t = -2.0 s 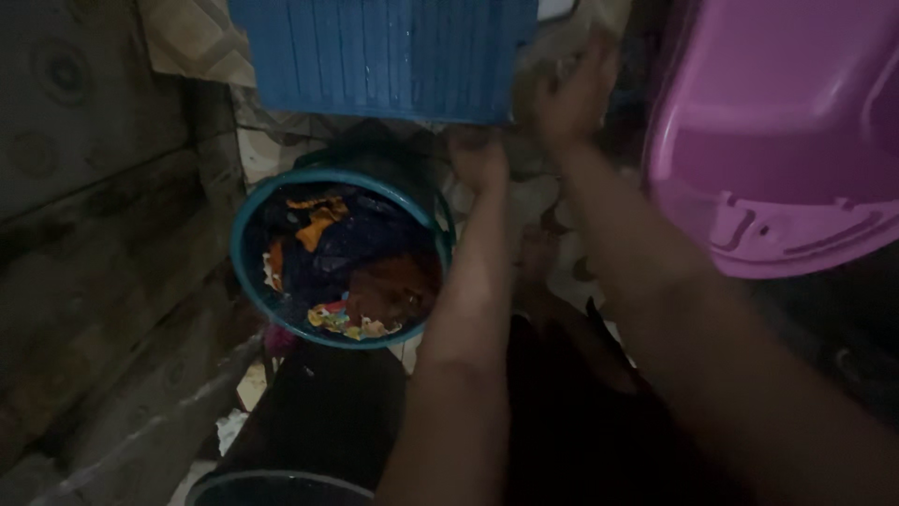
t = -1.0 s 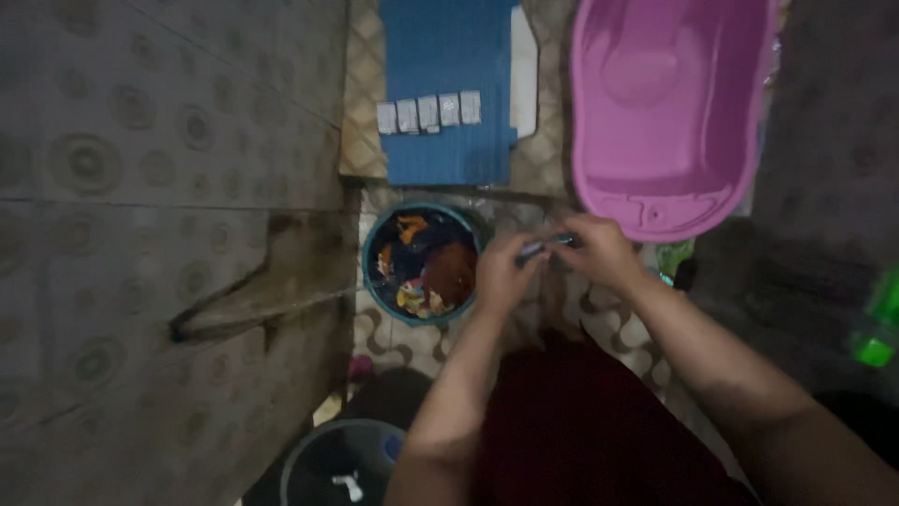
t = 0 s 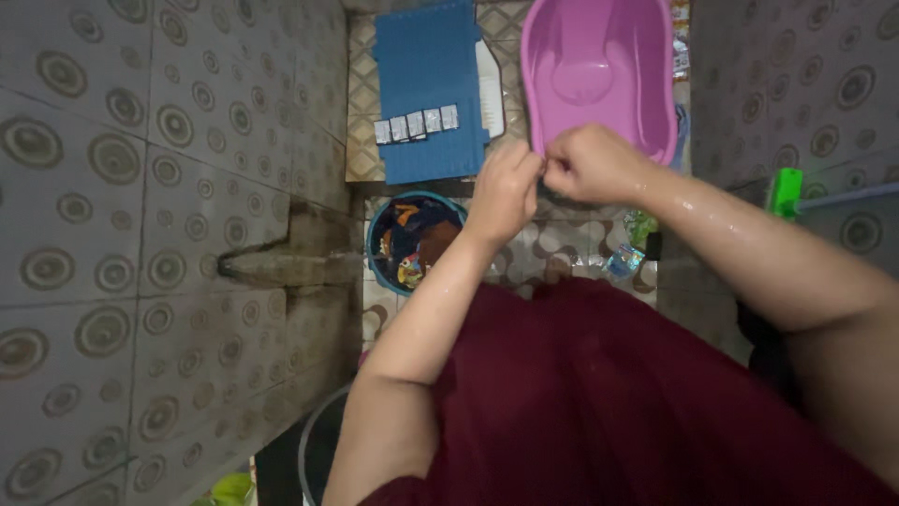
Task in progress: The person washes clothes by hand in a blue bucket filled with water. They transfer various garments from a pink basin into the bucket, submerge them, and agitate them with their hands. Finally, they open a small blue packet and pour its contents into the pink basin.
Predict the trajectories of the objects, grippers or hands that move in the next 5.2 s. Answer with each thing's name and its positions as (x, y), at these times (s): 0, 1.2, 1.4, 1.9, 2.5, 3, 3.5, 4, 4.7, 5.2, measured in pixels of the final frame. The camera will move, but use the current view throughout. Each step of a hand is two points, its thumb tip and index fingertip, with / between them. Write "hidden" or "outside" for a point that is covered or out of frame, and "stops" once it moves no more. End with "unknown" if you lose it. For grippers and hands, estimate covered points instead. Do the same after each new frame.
small blue detergent packet: hidden (481, 147) (475, 148) (511, 152) (511, 153) (512, 156) (502, 159) (498, 117) (559, 89) (630, 66)
left hand: (535, 173)/(537, 168) (447, 121)/(461, 107) (427, 129)/(439, 114) (448, 151)/(443, 109) (503, 142)/(497, 133) (499, 141)/(498, 137) (475, 137)/(476, 125) (494, 122)/(482, 110) (552, 99)/(552, 95) (614, 80)/(619, 71)
right hand: (555, 173)/(564, 171) (527, 166)/(521, 134) (530, 144)/(523, 132) (526, 125)/(515, 118) (528, 137)/(520, 131) (527, 144)/(535, 135) (491, 101)/(501, 114) (505, 93)/(514, 99) (560, 37)/(583, 58) (647, 9)/(644, 34)

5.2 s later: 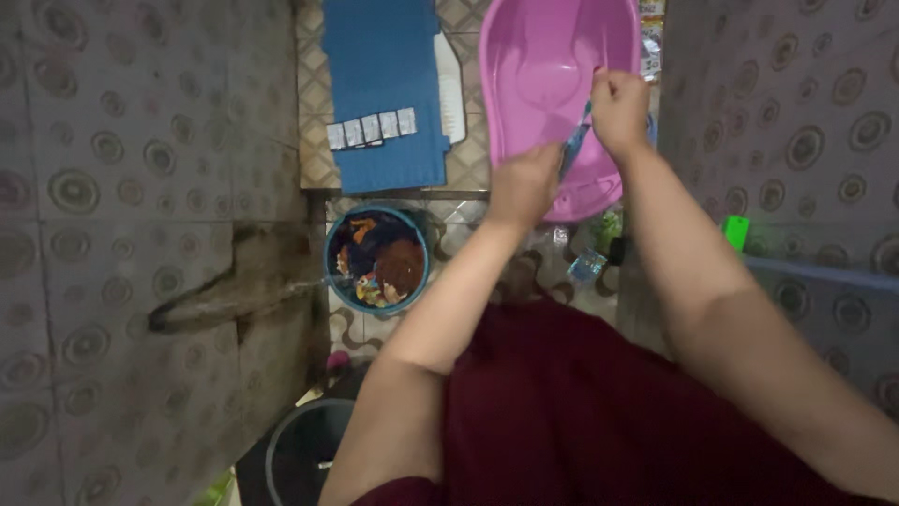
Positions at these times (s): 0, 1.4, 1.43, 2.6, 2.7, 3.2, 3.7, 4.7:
small blue detergent packet: (576, 139) (608, 102) (611, 102) (623, 112) (619, 113) (614, 115) (625, 111) (615, 94)
left hand: (554, 163)/(559, 154) (601, 46)/(568, 60) (593, 51)/(563, 66) (612, 134)/(609, 136) (611, 133)/(609, 134) stops
right hand: (598, 72)/(597, 95) (607, 106)/(604, 103) (610, 104)/(604, 103) (628, 129)/(624, 127) (626, 127)/(626, 128) (619, 122)/(614, 122) (629, 112)/(629, 116) (616, 108)/(611, 107)

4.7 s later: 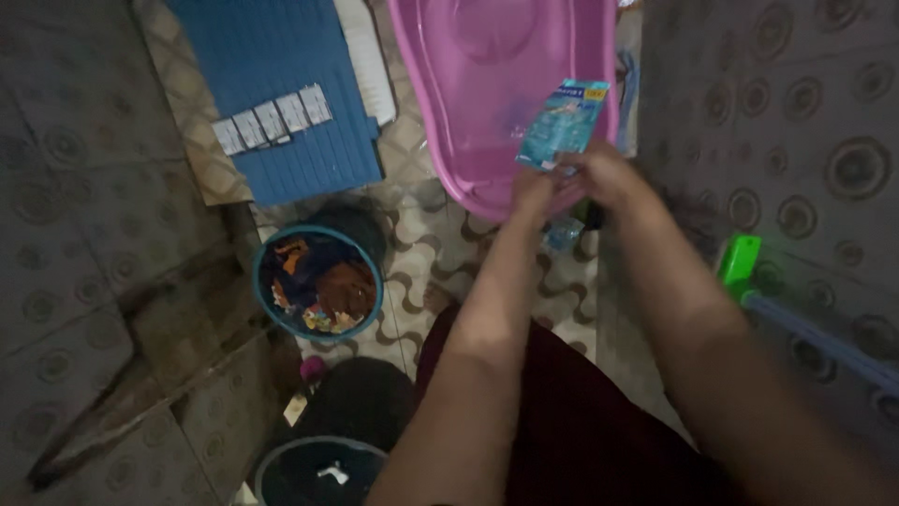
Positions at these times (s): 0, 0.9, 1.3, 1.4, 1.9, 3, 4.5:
small blue detergent packet: (563, 124) (579, 148) (575, 142) (578, 132) (592, 136) (599, 162) (592, 178)
left hand: (564, 169)/(565, 163) (567, 186)/(563, 184) (570, 177)/(571, 189) (568, 169)/(569, 184) (585, 181)/(582, 181) (572, 192)/(574, 189) (579, 177)/(576, 170)
right hand: (565, 149)/(559, 145) (575, 156)/(572, 151) (575, 161)/(566, 165) (567, 167)/(560, 174) (585, 157)/(580, 166) (624, 164)/(610, 162) (617, 186)/(612, 171)

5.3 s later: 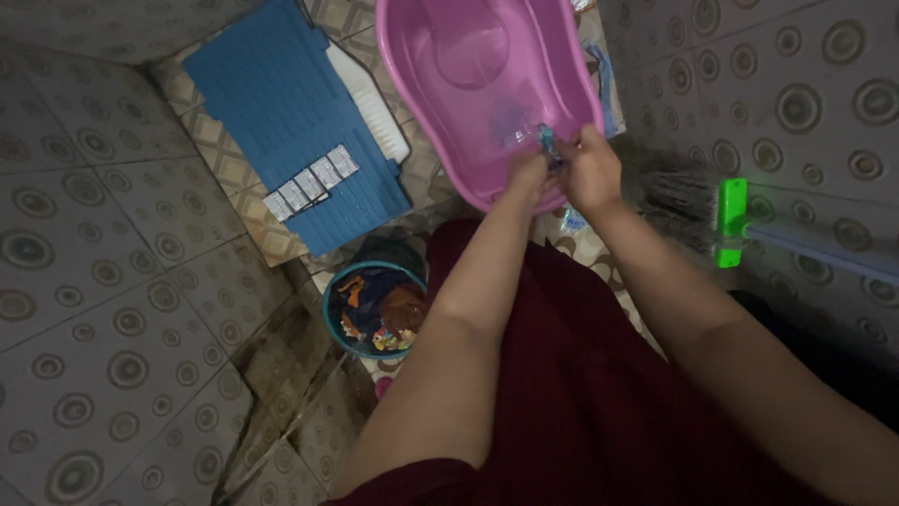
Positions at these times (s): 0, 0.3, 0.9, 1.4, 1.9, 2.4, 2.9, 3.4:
left hand: (553, 151)/(555, 151) (552, 147)/(560, 148) (551, 161)/(562, 167) (548, 166)/(554, 164) (553, 166)/(553, 156) (557, 161)/(553, 146) (551, 150)/(546, 129) (498, 187)/(493, 173)
right hand: (567, 160)/(553, 144) (560, 163)/(555, 156) (558, 162)/(547, 159) (542, 160)/(537, 163) (547, 145)/(545, 154) (557, 130)/(549, 134) (549, 118)/(550, 128) (540, 106)/(547, 111)

